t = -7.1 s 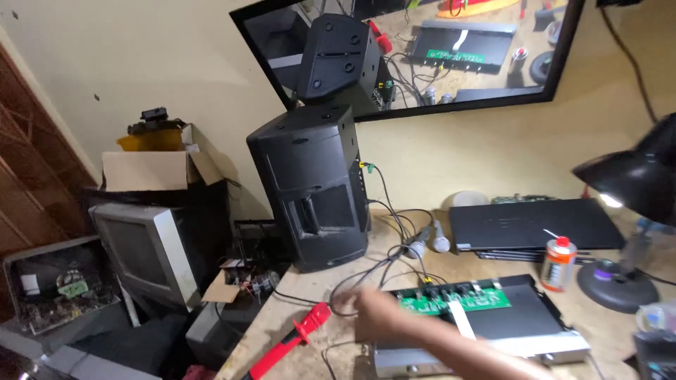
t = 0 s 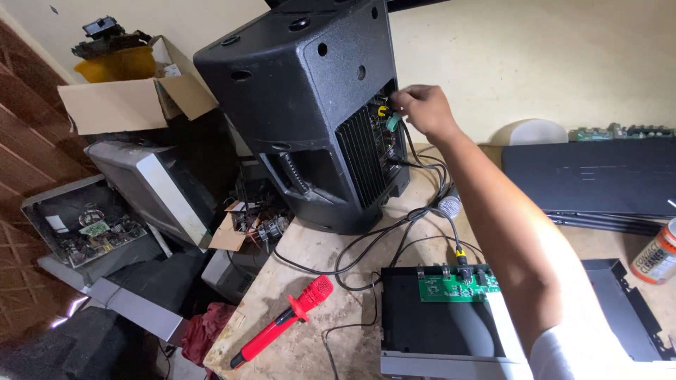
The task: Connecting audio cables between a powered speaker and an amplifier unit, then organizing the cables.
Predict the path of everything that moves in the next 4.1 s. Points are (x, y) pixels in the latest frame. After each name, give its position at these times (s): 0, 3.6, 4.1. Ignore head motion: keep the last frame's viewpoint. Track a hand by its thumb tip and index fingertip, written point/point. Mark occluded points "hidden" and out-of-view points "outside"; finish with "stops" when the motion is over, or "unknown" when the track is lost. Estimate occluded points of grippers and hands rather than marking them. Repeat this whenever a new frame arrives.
black XLR cable with yellow bands and green tie: (433, 174) (447, 171) (447, 171)
right hand: (394, 99)/(391, 101) outside outside

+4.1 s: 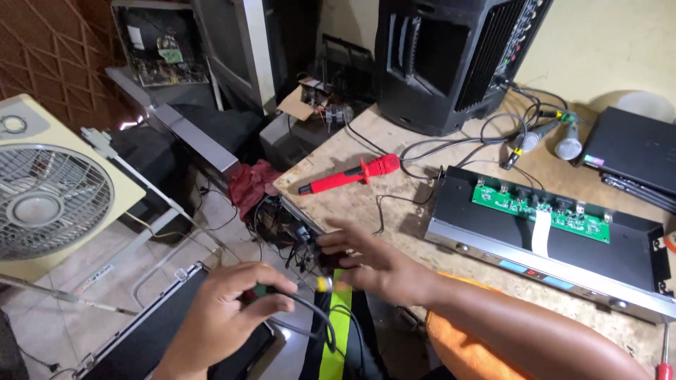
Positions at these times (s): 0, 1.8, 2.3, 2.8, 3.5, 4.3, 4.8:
black audio cable with red and yellow jack plugs: (312, 308) (406, 192) (399, 200) (416, 194) (416, 199) (418, 195) (424, 192)
right hand: (344, 274)/(326, 221) (534, 190)/(533, 181) (519, 187)/(524, 187) (523, 179)/(528, 179) (527, 163)/(536, 173) (531, 159)/(542, 157) (363, 287)/(350, 270)

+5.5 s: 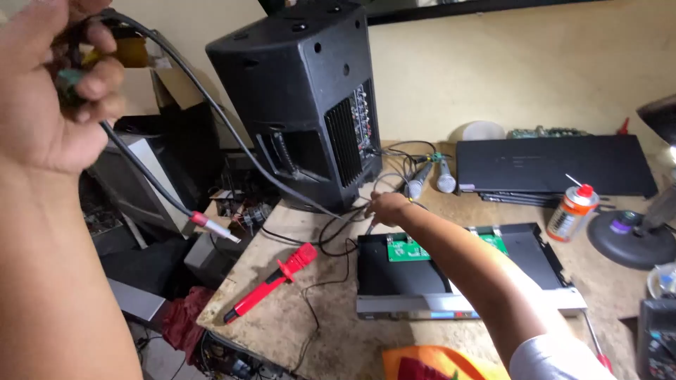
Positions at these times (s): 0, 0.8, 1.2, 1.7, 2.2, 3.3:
black audio cable with red and yellow jack plugs: (254, 158) (327, 179) (400, 162) (383, 198) (367, 204) (363, 207)
left hand: (62, 10)/(106, 8) (322, 91)/(325, 96) (428, 68)/(437, 77) (411, 81)/(408, 79) (328, 70)/(314, 24) (329, 66)/(315, 26)
right hand: (370, 224)/(364, 214) (349, 207)/(340, 197) (405, 172)/(405, 169) (456, 123)/(455, 126) (403, 141)/(408, 137) (373, 115)/(375, 116)

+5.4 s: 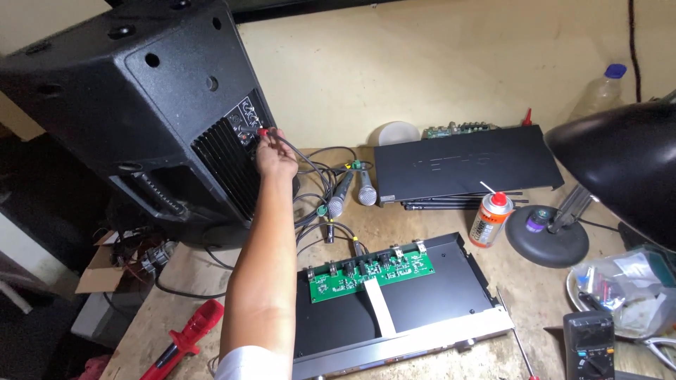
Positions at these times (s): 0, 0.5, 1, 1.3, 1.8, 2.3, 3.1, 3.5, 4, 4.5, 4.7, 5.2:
left hand: (266, 134)/(272, 131) (259, 134)/(268, 131) (265, 136)/(267, 131) (295, 166)/(300, 165) (227, 367)/(236, 359) outside outside outside outside outside stops

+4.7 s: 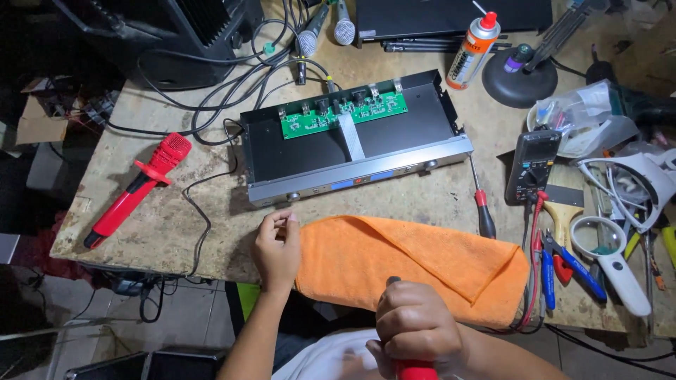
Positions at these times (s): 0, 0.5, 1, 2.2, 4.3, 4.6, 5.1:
red wireless microphone with green ring: (415, 367) (419, 358) (402, 340) (395, 257) hidden (392, 289) (420, 325)
left hand: (291, 220)/(293, 216) (294, 218)/(293, 216) (294, 220)/(294, 216) (295, 218)/(296, 215) (147, 272)/(125, 245) (271, 228)/(263, 214) (286, 230)/(278, 220)
right hand: (368, 343)/(389, 348) (375, 353)/(395, 338) (381, 347)/(380, 350) (376, 281)/(376, 262) (377, 313)/(376, 314) (364, 324)/(381, 316) (375, 311)/(394, 304)

